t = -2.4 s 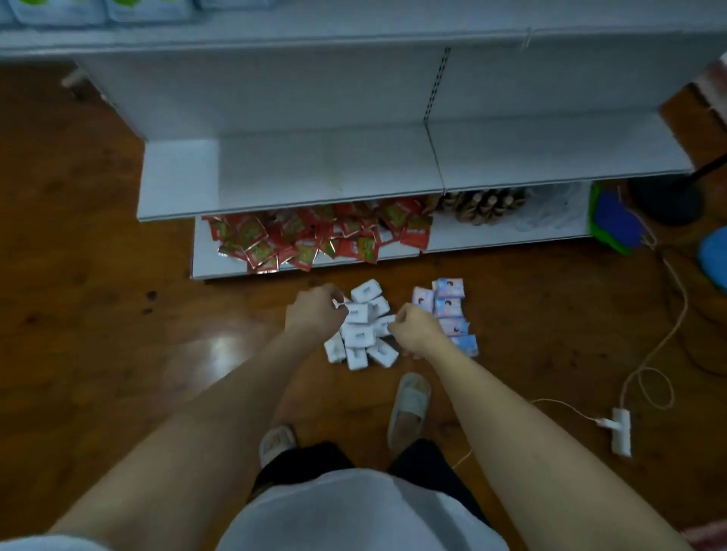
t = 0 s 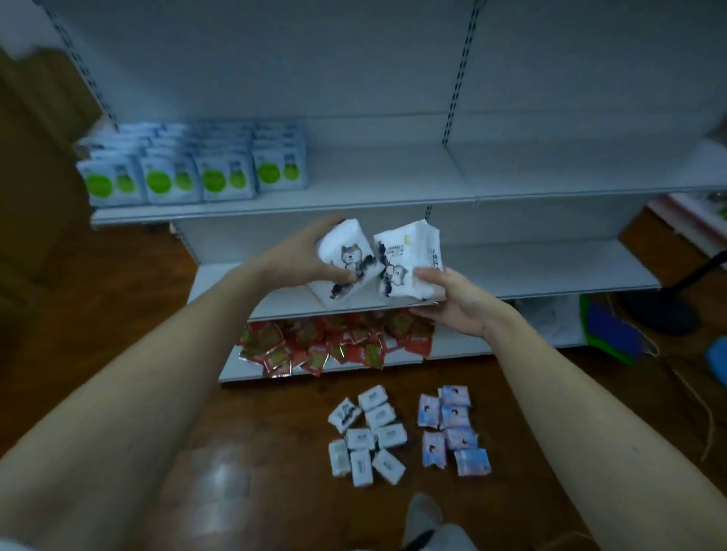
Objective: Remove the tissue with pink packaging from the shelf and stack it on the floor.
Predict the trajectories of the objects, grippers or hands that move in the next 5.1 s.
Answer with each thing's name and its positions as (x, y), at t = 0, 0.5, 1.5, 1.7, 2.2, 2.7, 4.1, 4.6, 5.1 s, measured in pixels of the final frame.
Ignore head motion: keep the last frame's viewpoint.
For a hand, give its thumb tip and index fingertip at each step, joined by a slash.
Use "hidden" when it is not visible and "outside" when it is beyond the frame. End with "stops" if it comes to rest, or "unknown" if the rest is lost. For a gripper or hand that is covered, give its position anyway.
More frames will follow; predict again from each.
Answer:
white tissue pack with cat print: (345, 261) (363, 198) (348, 125) (349, 128) (351, 125) (342, 126) stops
white tissue pack with cat print: (409, 260) (426, 209) (392, 120) (377, 126) (374, 124) (381, 123) stops
white tissue pack with cat print: (389, 466) (389, 466) (389, 466) (389, 466) (389, 466) (389, 466) (389, 466) (389, 466) (382, 449)
left hand: (353, 276)/(345, 221) (370, 220)/(367, 153) (347, 137)/(345, 103) (345, 142)/(346, 109) (348, 141)/(345, 108) (383, 119)/(373, 110) (361, 401)/(355, 396) (397, 445)/(384, 449) (396, 449)/(379, 462)
right hand: (406, 274)/(405, 268) (410, 215)/(437, 195) (393, 128)/(395, 103) (381, 131)/(379, 106) (379, 128)/(379, 105) (401, 112)/(403, 125) (394, 392)/(399, 393) (406, 423)/(402, 407) (392, 436)/(387, 420)

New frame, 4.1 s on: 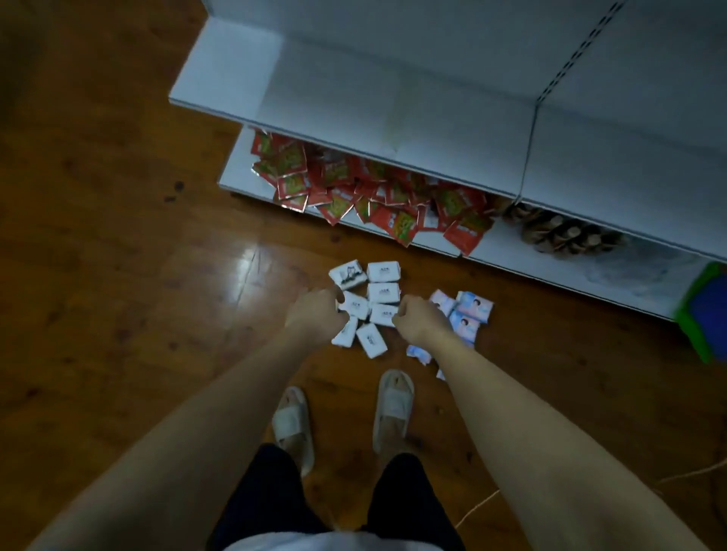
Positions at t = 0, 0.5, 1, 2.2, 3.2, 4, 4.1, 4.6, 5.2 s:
white tissue pack with cat print: (371, 340) (371, 340) (370, 338) (718, 243) outside outside outside outside outside
white tissue pack with cat print: (384, 315) (384, 315) (382, 319) outside outside outside outside outside outside
left hand: (346, 313)/(343, 301) (384, 345)/(370, 342) (384, 341)/(363, 345) (713, 287)/(692, 200) outside outside outside outside outside
right hand: (394, 315)/(400, 319) (403, 329)/(406, 310) (385, 328)/(386, 312) outside outside outside outside outside outside

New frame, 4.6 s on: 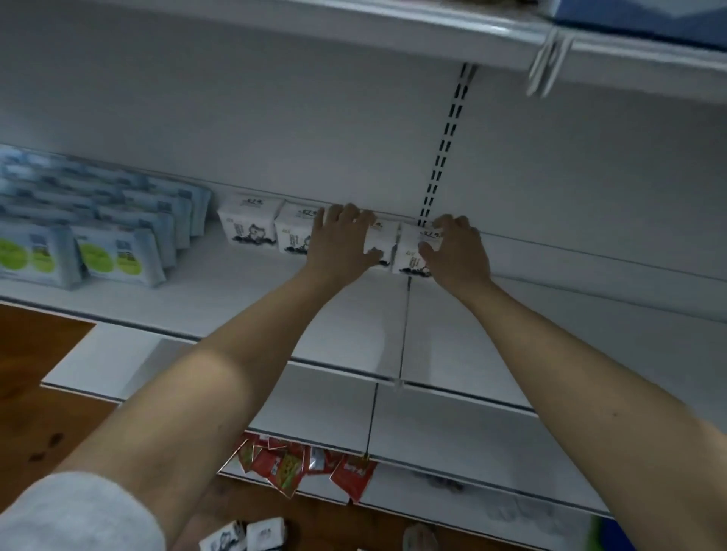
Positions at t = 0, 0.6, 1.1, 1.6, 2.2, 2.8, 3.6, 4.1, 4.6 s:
white tissue pack with cat print: outside outside outside outside outside outside (277, 410) (264, 338) (251, 270)
white tissue pack with cat print: (265, 534) (265, 534) (265, 534) (265, 534) (258, 530) (314, 548) (384, 411) (383, 336) (300, 276)
left hand: (380, 250)/(369, 217) (231, 346)/(219, 336) outside outside outside/(261, 541) outside (267, 512)/(271, 372) (258, 427)/(247, 305) (224, 283)/(235, 225)
right hand: (421, 240)/(432, 226) (260, 349)/(280, 366) outside outside/(266, 537) (268, 542)/(249, 523) outside/(309, 532) (378, 493)/(378, 384) (381, 409)/(389, 304) (280, 286)/(303, 241)

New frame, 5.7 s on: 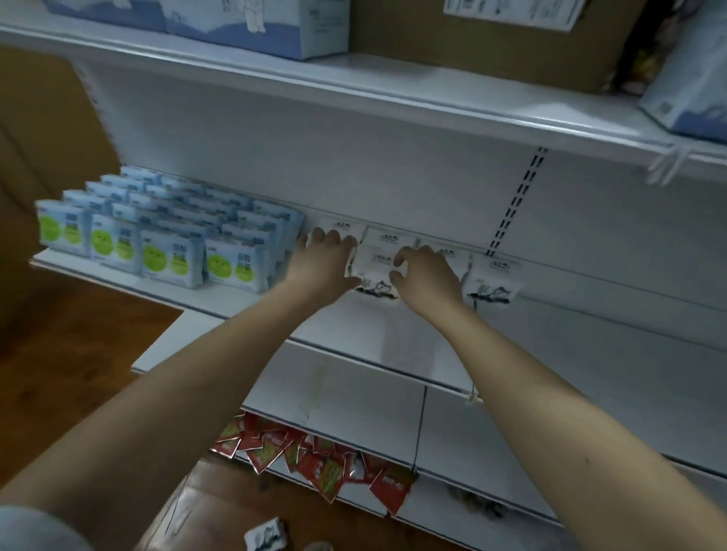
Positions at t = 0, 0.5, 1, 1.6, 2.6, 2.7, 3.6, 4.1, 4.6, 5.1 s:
white tissue pack with cat print: (346, 268) (325, 264) stops
white tissue pack with cat print: outside outside outside outside outside outside (249, 538) (387, 405) (483, 359) (456, 296)
white tissue pack with cat print: outside outside outside outside outside outside (327, 515) (473, 429) (560, 379) (505, 307)
left hand: (360, 278)/(351, 240) (317, 455)/(297, 435) outside outside unknown
right hand: (393, 269)/(396, 261) (366, 454)/(390, 467) outside outside unknown

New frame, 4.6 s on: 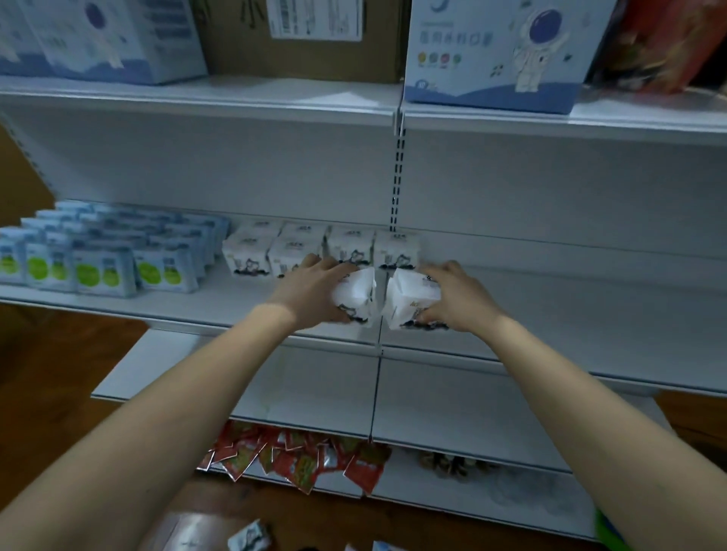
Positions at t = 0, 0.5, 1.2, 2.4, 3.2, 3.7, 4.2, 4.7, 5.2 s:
white tissue pack with cat print: (353, 294) (359, 265) (355, 263) stops
white tissue pack with cat print: (410, 299) (396, 267) (387, 264) (398, 268) stops
white tissue pack with cat print: outside outside outside outside outside outside outside (96, 464) (11, 391)
white tissue pack with cat print: (249, 537) (249, 537) (249, 537) (249, 537) (249, 537) (231, 534) (209, 530) (144, 435) (93, 393)
left hand: (351, 317)/(354, 262) (354, 274)/(357, 238) (356, 267)/(350, 232) (44, 528)/(50, 520) outside unknown
right hand: (414, 319)/(417, 268) (395, 274)/(405, 245) (382, 266)/(403, 240) (92, 520)/(102, 529) unknown

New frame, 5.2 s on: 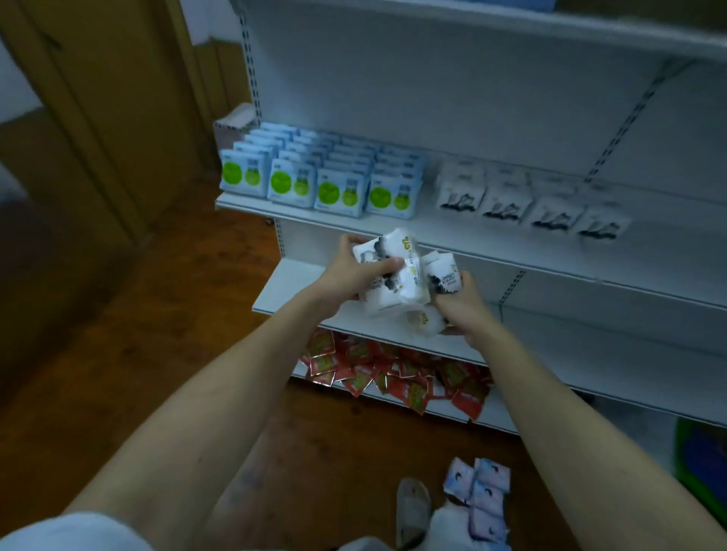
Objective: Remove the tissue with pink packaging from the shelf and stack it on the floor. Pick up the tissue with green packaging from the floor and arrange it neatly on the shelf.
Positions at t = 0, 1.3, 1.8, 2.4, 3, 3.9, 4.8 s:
white tissue pack with cat print: (390, 273) (488, 228) (473, 199) (472, 199) (463, 197) (463, 197) hidden
white tissue pack with cat print: (438, 284) (544, 242) (507, 214) (504, 212) (512, 209) (512, 209) hidden
left hand: (400, 263)/(368, 243) (483, 251)/(474, 198) (468, 214)/(468, 182) (463, 221)/(468, 187) (637, 261)/(608, 251) (585, 371)/(569, 375) outside
right hand: (410, 290)/(432, 279) (554, 270)/(569, 233) (515, 236)/(521, 204) (507, 230)/(515, 205) (660, 268)/(663, 288) (592, 387)/(608, 397) (531, 535)/(523, 520)

